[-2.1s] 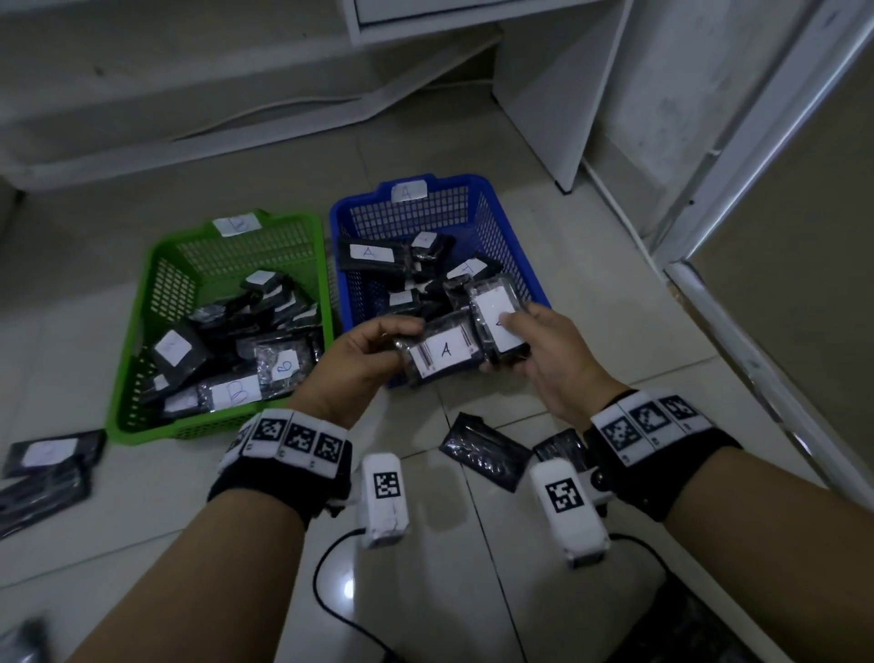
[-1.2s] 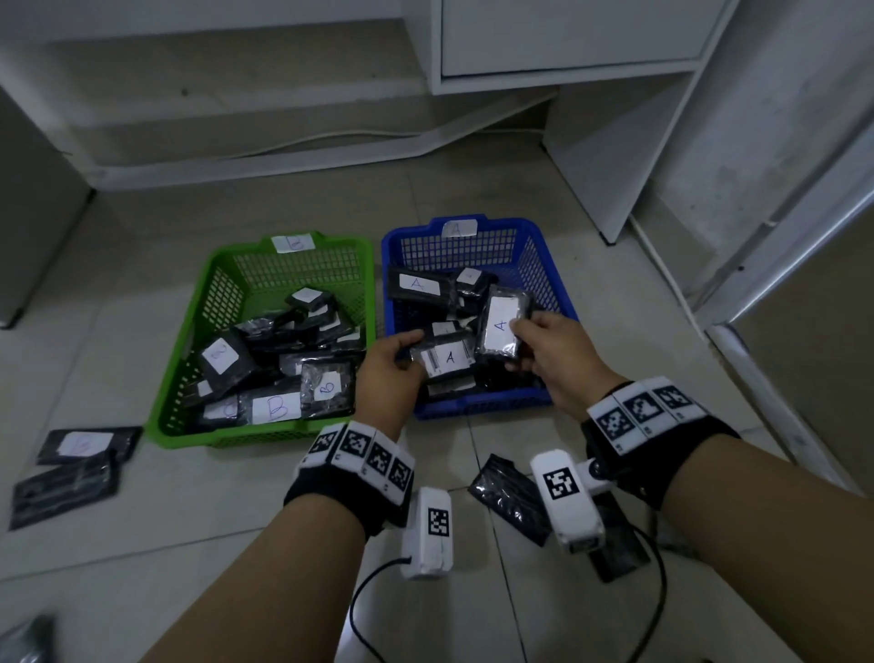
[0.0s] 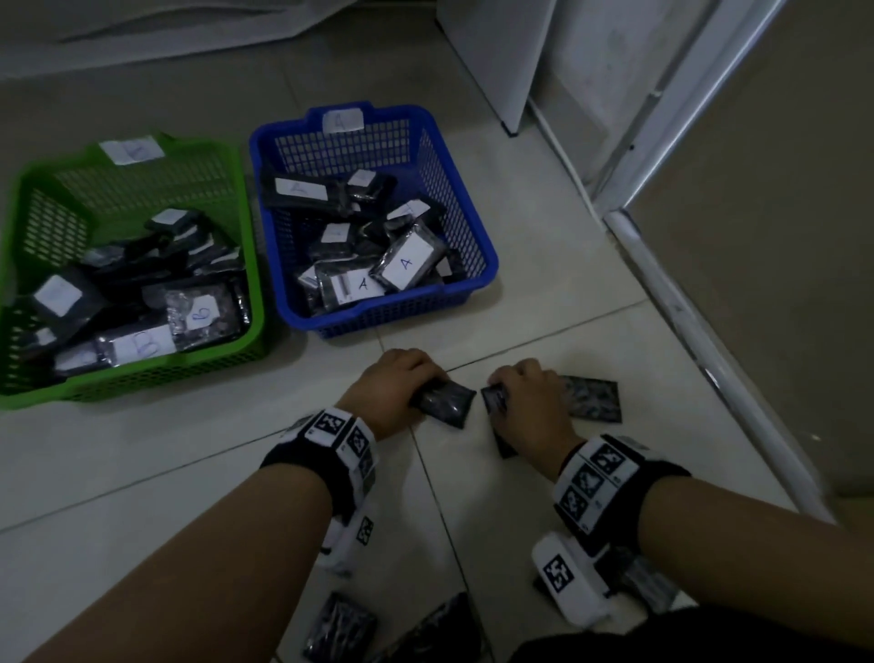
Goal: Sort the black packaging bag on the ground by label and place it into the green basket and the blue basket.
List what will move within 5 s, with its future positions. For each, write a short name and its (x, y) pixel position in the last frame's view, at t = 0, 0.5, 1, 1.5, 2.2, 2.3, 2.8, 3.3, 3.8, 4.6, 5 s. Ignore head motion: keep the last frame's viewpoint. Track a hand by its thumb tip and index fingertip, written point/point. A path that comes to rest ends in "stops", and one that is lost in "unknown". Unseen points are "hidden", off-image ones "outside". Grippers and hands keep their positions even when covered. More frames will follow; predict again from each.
black bag labelled B: (442, 401) (413, 297) (306, 240) (209, 236) (124, 279) stops
black bag with white label: (503, 416) (466, 311) (402, 240) (286, 242) (197, 256) (206, 258) stops
small black bag labelled A: hidden hidden hidden hidden hidden hidden outside outside outside (340, 234) (367, 224)
black bag with barcode label A: hidden hidden hidden hidden hidden outside outside outside outside (225, 295) (289, 248)
left hand: (427, 409)/(445, 382) (391, 303)/(395, 278) (289, 248)/(279, 222) (165, 256)/(140, 243) (55, 359)/(70, 330) (4, 419)/(23, 390) outside outside outside (236, 289)/(184, 278) (322, 282)/(313, 247)
right hand: (496, 409)/(494, 385) (477, 277)/(474, 264) (425, 270)/(414, 225) (307, 258)/(295, 213) (210, 291)/(185, 264) (180, 331)/(144, 302) (98, 618)/(36, 615) outside outside (343, 222)/(343, 227) (440, 268)/(431, 251)

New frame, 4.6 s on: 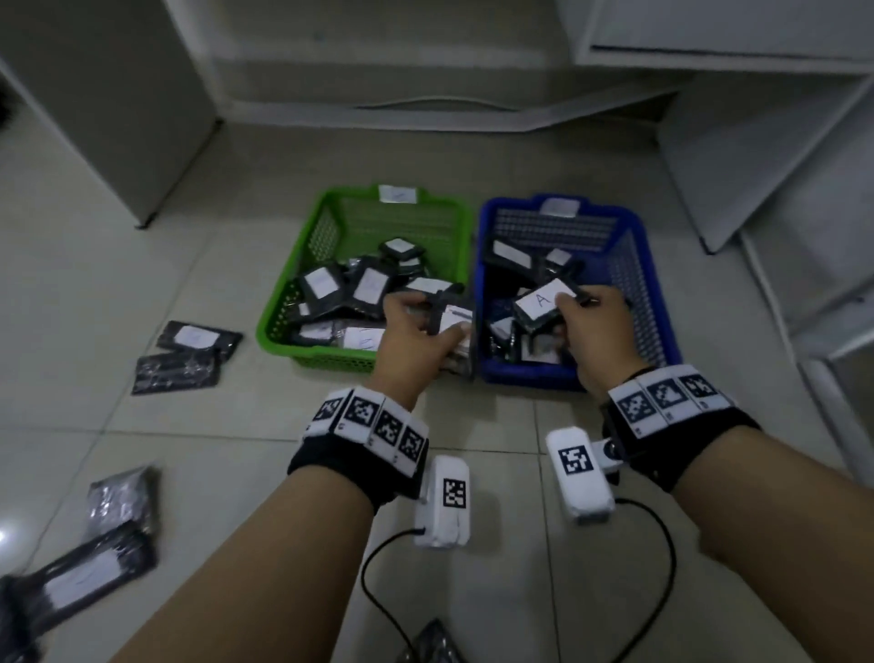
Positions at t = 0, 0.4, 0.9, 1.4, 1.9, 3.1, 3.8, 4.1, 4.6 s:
black bag with barcode label A: (455, 325) (499, 301) (489, 310) stops
small shiny black bag labelled B: hidden hidden (733, 543) (774, 569) (704, 464) (421, 281) stops
long black bag with white label: hidden outside outside outside (628, 500) (375, 289) stops
large black bag labelled B: hidden hidden hidden hidden outside hidden outside (746, 634) (639, 495)
left hand: (463, 323)/(425, 302) (517, 337)/(517, 305) (676, 499)/(701, 504) outside (607, 466)/(633, 482) (375, 314)/(357, 283) (686, 600)/(712, 610) (656, 551)/(677, 547) (559, 460)/(567, 455)
right hand: (558, 295)/(553, 298) (636, 361)/(630, 343) (741, 591)/(738, 542) (778, 586)/(777, 592) (715, 479)/(701, 457) (478, 329)/(466, 322) outside (698, 633)/(693, 590) (617, 473)/(601, 454)

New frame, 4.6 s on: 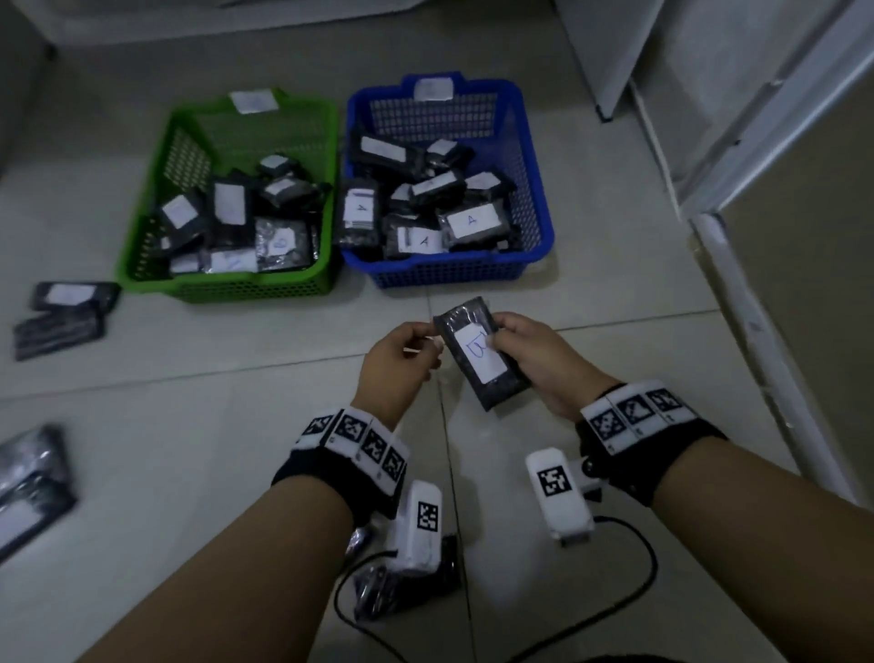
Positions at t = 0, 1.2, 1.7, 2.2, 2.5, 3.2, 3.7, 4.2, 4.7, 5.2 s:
large black bag labelled B: (481, 353) (323, 317) (255, 231) (258, 161) hidden hidden hidden hidden hidden hidden
long glossy black bag labelled A: (407, 581) (299, 332) (267, 262) (238, 219) (349, 178) (422, 158) stops
small square black bag labelled B: (358, 543) (358, 543) (358, 543) (358, 543) (358, 543) (358, 543) (335, 535) (171, 439) (136, 372) (126, 246)
long black bag labelled B: (25, 517) (25, 517) (25, 517) (25, 517) (25, 517) (25, 517) (25, 517) (47, 495) (59, 432) (69, 263)
left hand: (435, 342)/(441, 336) (284, 329)/(291, 318) (246, 271)/(240, 246) (222, 235)/(205, 219) (342, 187)/(323, 164) (333, 272)/(340, 259) (208, 481)/(218, 469) (6, 527)/outside (9, 432)/(19, 432) outside/(13, 247)
right hand: (489, 344)/(472, 329) (358, 290)/(356, 291) (307, 239)/(300, 226) (288, 193)/(283, 174) (409, 217)/(397, 219) (418, 321)/(399, 305) (325, 563)/(289, 533) (142, 461)/(145, 454) (111, 379)/(97, 374) (88, 248)/(87, 243)

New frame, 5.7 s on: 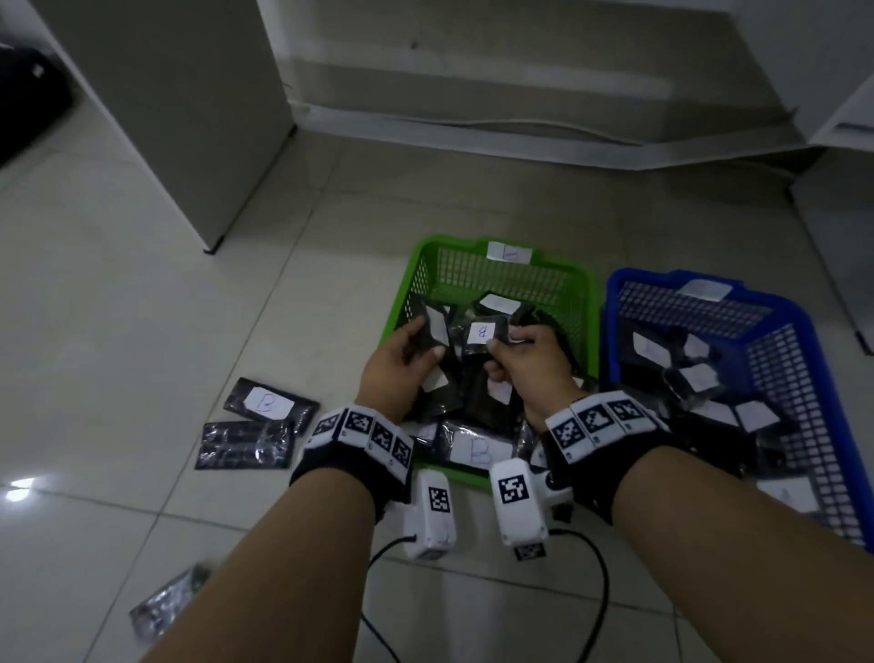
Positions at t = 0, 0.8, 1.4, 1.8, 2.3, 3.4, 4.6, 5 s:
slim black bag labelled B: (270, 405) (270, 405) (259, 403) (252, 417) (416, 348) (467, 361) stops
glossy black bag labelled A: (244, 446) (244, 446) (244, 463) (182, 469) (281, 413) (678, 368) hidden hidden
silvery wrapped bag labelled B: (169, 603) hidden hidden hidden hidden hidden (174, 625) (188, 620)
left hand: (438, 349)/(421, 319) (284, 417)/(296, 395) (210, 477)/(215, 465) (166, 495)/(169, 474) (267, 453)/(264, 416) (667, 385)/(668, 355) outside outside
right hand: (493, 343)/(511, 337) (380, 384)/(369, 356) (294, 430)/(279, 414) (268, 452)/(257, 439) (415, 383)/(423, 372) (682, 478)/(664, 470) (216, 660)/(152, 638) (201, 659)/(149, 642)

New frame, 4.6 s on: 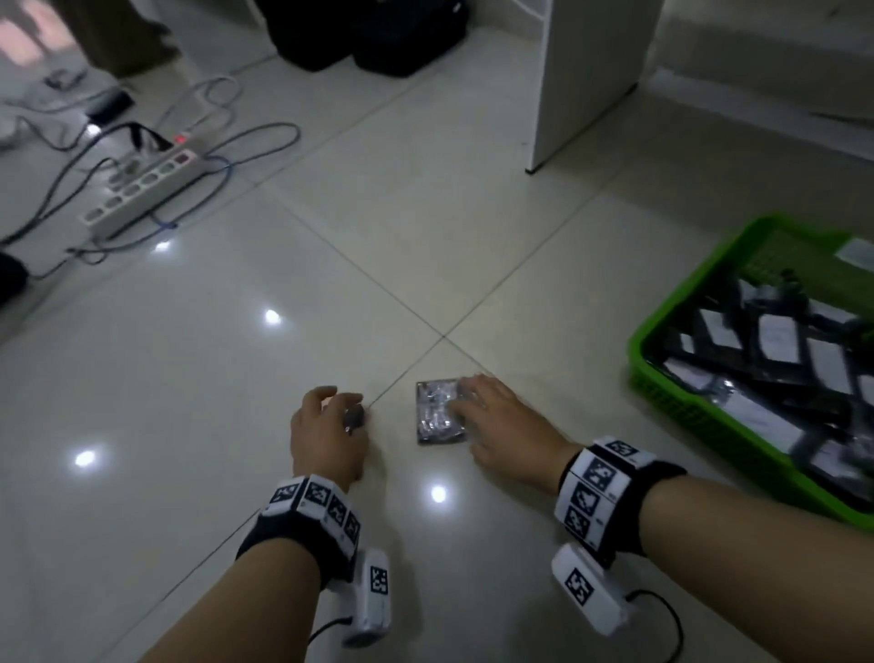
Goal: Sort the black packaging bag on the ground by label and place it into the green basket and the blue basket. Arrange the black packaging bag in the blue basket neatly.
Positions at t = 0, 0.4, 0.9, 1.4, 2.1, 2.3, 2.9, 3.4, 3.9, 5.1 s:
black bag with large letter A: (351, 417) (383, 417) (462, 366) (636, 335) (861, 326) outside outside outside outside outside
silvery wrapped bag labelled B: (441, 410) (445, 415) (527, 350) (720, 365) outside outside (858, 339) stops
left hand: (353, 436)/(357, 406) (392, 435)/(391, 398) (447, 369)/(460, 350) (634, 340)/(647, 321) (869, 324)/outside outside outside outside outside outside
right hand: (473, 442)/(443, 403) (460, 437)/(434, 406) (534, 354)/(525, 348) (745, 376)/(735, 361) outside outside outside outside outside outside

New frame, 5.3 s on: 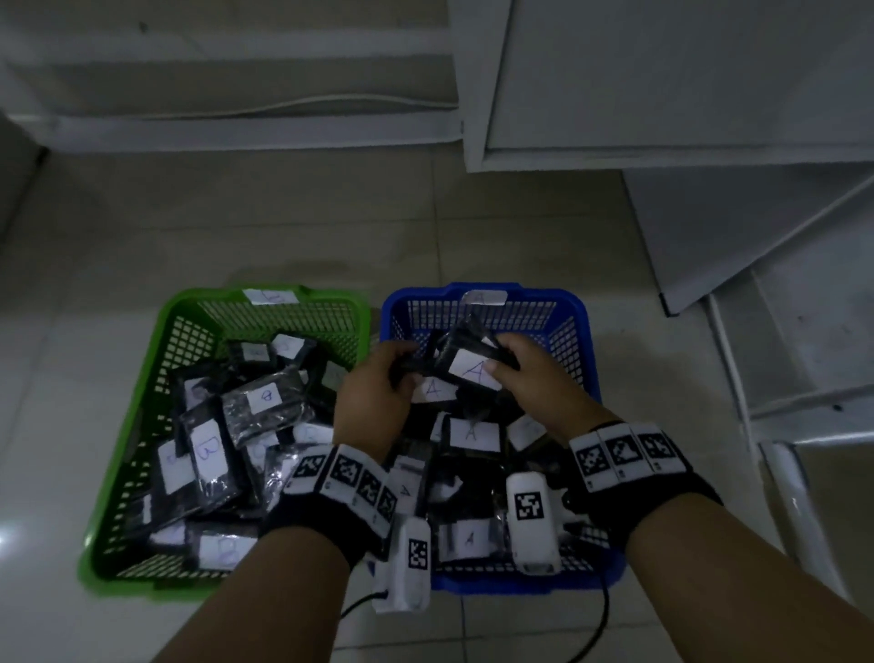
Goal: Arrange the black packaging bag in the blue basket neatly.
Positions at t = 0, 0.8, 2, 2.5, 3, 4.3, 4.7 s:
black bag with large letter A: (475, 368) (518, 353) (527, 356) (488, 358) (444, 357) (447, 349) (447, 340)
long black bag with narrow label A: hidden hidden (449, 357) (426, 337) (368, 335) (386, 346) (401, 342)
left hand: (412, 374)/(411, 345) (465, 364)/(456, 351) (451, 387)/(455, 381) (421, 354)/(428, 335) (366, 360)/(375, 337) (384, 358)/(390, 338) (394, 352)/(385, 322)
right hand: (484, 359)/(479, 349) (531, 343)/(528, 335) (537, 352)/(530, 353) (496, 351)/(502, 333) (463, 368)/(441, 323) (442, 379)/(470, 329) (449, 361)/(479, 329)

